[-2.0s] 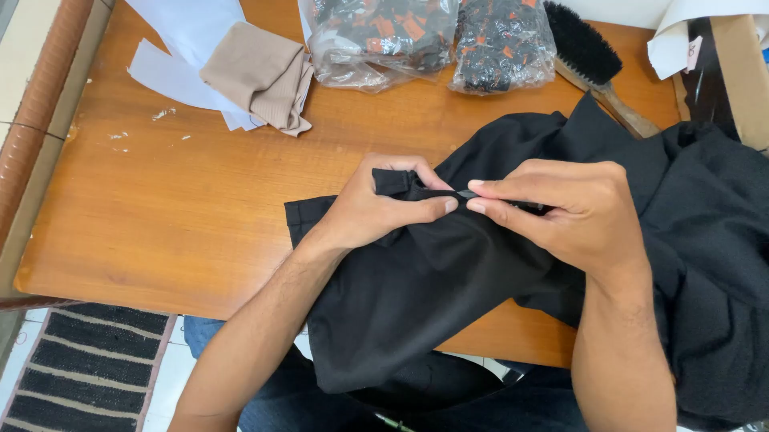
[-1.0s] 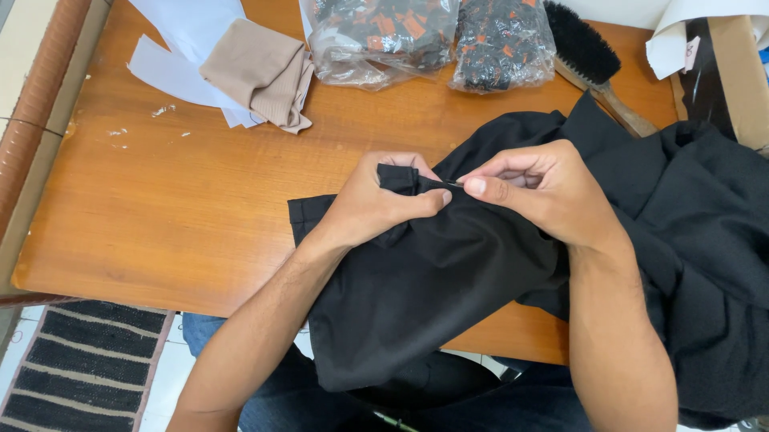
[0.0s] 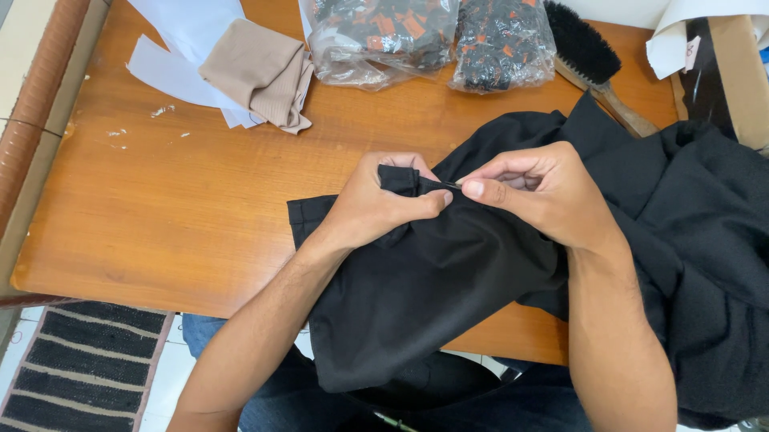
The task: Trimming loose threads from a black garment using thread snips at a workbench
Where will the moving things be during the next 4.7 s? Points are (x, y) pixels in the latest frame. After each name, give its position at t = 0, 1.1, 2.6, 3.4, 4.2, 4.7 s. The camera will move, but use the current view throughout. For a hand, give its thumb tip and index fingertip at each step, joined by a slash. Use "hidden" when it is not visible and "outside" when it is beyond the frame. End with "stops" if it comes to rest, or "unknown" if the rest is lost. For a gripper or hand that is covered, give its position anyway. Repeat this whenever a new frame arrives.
metal thread snips: (490, 182) (489, 181) (514, 175) (498, 173) (493, 185) (498, 189)
left hand: (449, 194)/(434, 202) (450, 193)/(437, 201) (447, 191)/(451, 179) (452, 187)/(437, 192) (459, 196)/(433, 204) (460, 196)/(437, 205)
right hand: (467, 189)/(461, 185) (465, 188)/(458, 187) (488, 209)/(487, 169) (479, 178)/(466, 170) (467, 195)/(464, 179) (465, 199)/(467, 179)

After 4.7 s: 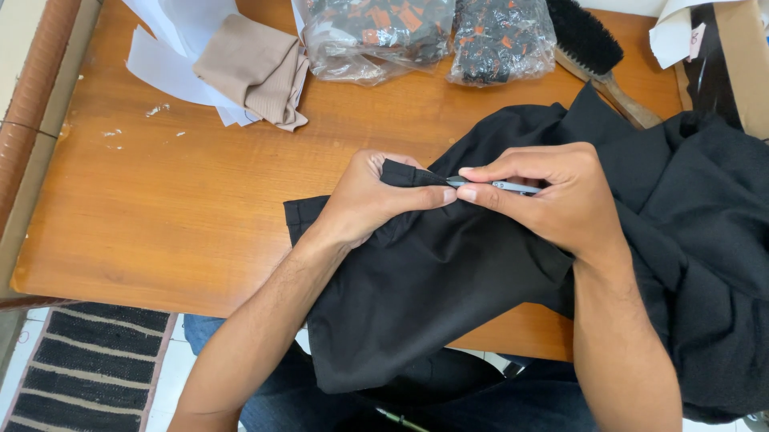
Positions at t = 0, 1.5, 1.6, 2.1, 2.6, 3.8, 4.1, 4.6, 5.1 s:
black garment: (538, 260) (542, 257) (543, 256) (540, 260) (541, 260) (541, 242) (516, 228) (477, 232) (463, 238)
metal thread snips: (495, 185) (509, 163) (500, 171) (497, 185) (499, 185) (522, 159) (519, 116) (604, 133) (609, 175)
left hand: (457, 192)/(433, 202) (456, 188)/(430, 195) (453, 188)/(433, 192) (454, 192)/(446, 188) (456, 194)/(445, 189) (409, 134)/(406, 158) (295, 57)/(260, 104) (81, 181)/(69, 149) (171, 239)/(180, 235)
right hand: (462, 195)/(464, 175) (491, 155)/(479, 151) (477, 177)/(473, 157) (464, 195)/(467, 171) (465, 192)/(468, 174) (486, 169)/(489, 142) (506, 118)/(501, 124) (600, 91)/(560, 109) (559, 197)/(582, 192)

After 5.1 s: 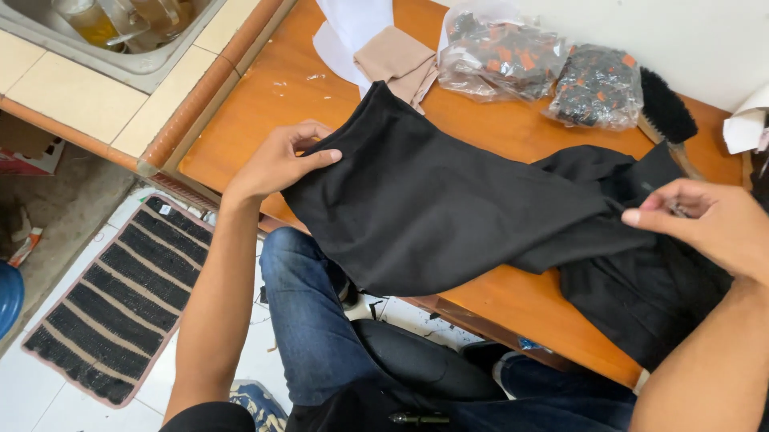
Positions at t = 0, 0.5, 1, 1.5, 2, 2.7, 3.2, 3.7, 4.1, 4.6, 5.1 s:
black garment: (541, 222) (617, 229) (647, 239) (608, 212) (615, 214) (651, 234) (627, 232) (627, 240) (643, 243) (646, 256) (652, 260)
metal thread snips: (673, 206) (701, 148) (754, 212) (753, 182) (753, 181) (753, 187) (743, 182) (738, 181) (739, 184) (742, 189) (731, 194)
left hand: (340, 153)/(340, 155) (525, 131)/(508, 132) (488, 177)/(522, 130) (478, 138)/(501, 82) (481, 124)/(499, 82) (504, 190)/(503, 220) (485, 192)/(487, 184) (488, 196)/(496, 190) (499, 250)/(453, 241) (545, 223)/(547, 191) (574, 217)/(596, 203)
right hand: (625, 216)/(645, 217) (615, 179)/(692, 159) (684, 223)/(748, 219) (685, 194)/(739, 194) (684, 192)/(736, 192) (686, 188)/(736, 189) (675, 177)/(726, 187) (670, 178)/(721, 186) (672, 178)/(723, 185) (687, 183)/(729, 194) (678, 185)/(716, 194)

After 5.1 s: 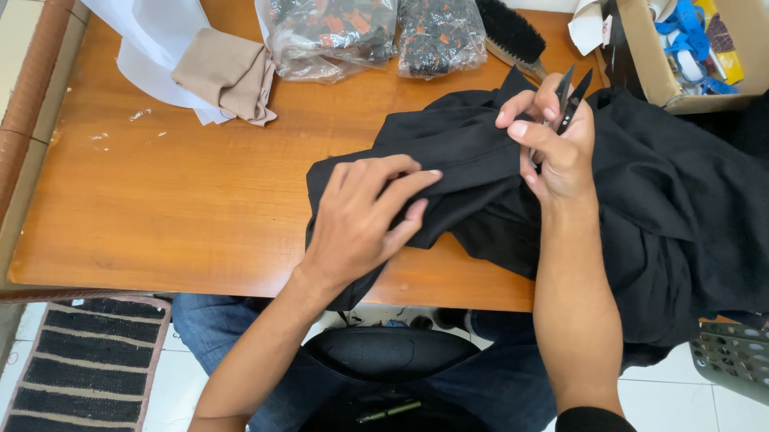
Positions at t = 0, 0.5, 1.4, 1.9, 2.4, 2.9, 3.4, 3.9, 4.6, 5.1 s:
black garment: (517, 204) (508, 221) (572, 198) (571, 198) (570, 197) (506, 180) (504, 179) (515, 215) (514, 214) (514, 199)
metal thread snips: (559, 116) (540, 133) (514, 147) (509, 147) (511, 145) (585, 93) (572, 91) (524, 120) (567, 112) (575, 102)
left hand: (421, 194)/(431, 175) (439, 179)/(442, 158) (400, 162)/(411, 152) (397, 154)/(408, 157) (396, 149)/(406, 162) (301, 112)/(293, 73) (300, 78)/(307, 46) (428, 241)/(428, 222) (423, 219)/(418, 238) (306, 157)/(296, 174)
right hand: (511, 122)/(548, 120) (498, 136)/(527, 136) (454, 157)/(495, 157) (446, 158)/(488, 155) (444, 158)/(499, 152) (531, 86)/(566, 101) (527, 81)/(561, 104) (471, 134)/(520, 128) (515, 116)/(557, 116) (551, 78)/(555, 98)

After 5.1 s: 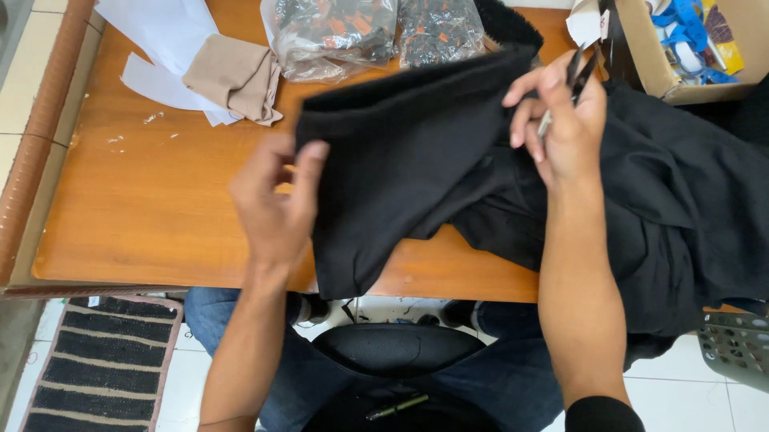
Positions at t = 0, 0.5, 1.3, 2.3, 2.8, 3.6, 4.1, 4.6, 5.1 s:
black garment: (517, 192) (455, 186) (461, 185) (554, 143) (602, 175) (574, 212) (581, 209) (491, 219) (514, 178)
metal thread snips: (567, 90) (443, 81) (417, 94) (417, 94) (417, 94) (417, 94) (417, 94) (417, 94) hidden
left hand: (312, 149)/(302, 165) (71, 240)/(64, 255) (116, 218)/(77, 194) (285, 39)/(271, 36) (228, 69)/(207, 45) (549, 122)/(543, 50) (603, 96)/(558, 101) (528, 184)/(488, 160) (507, 77)/(527, 72)
right hand: (545, 68)/(550, 88) (434, 91)/(428, 76) (567, 91)/(568, 77) outside unknown

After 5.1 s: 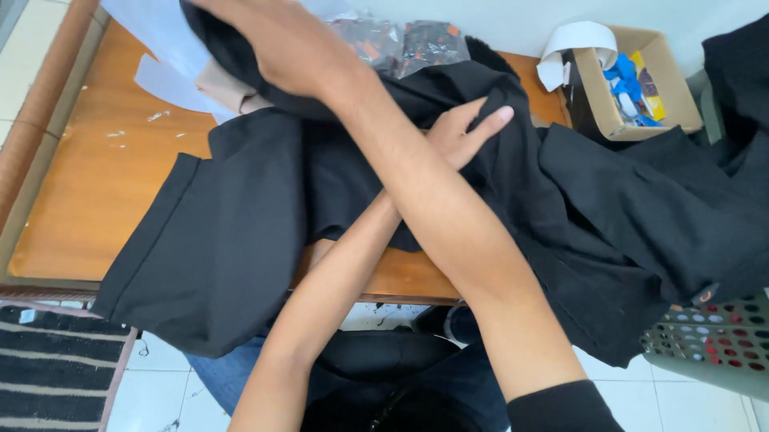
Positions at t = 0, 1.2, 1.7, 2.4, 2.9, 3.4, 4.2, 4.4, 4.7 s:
black garment: (511, 192) (539, 179) (523, 191) (518, 165) (519, 179) (484, 177) (442, 175) (424, 166) (410, 189)
right hand: (258, 33)/(194, 11) outside unknown

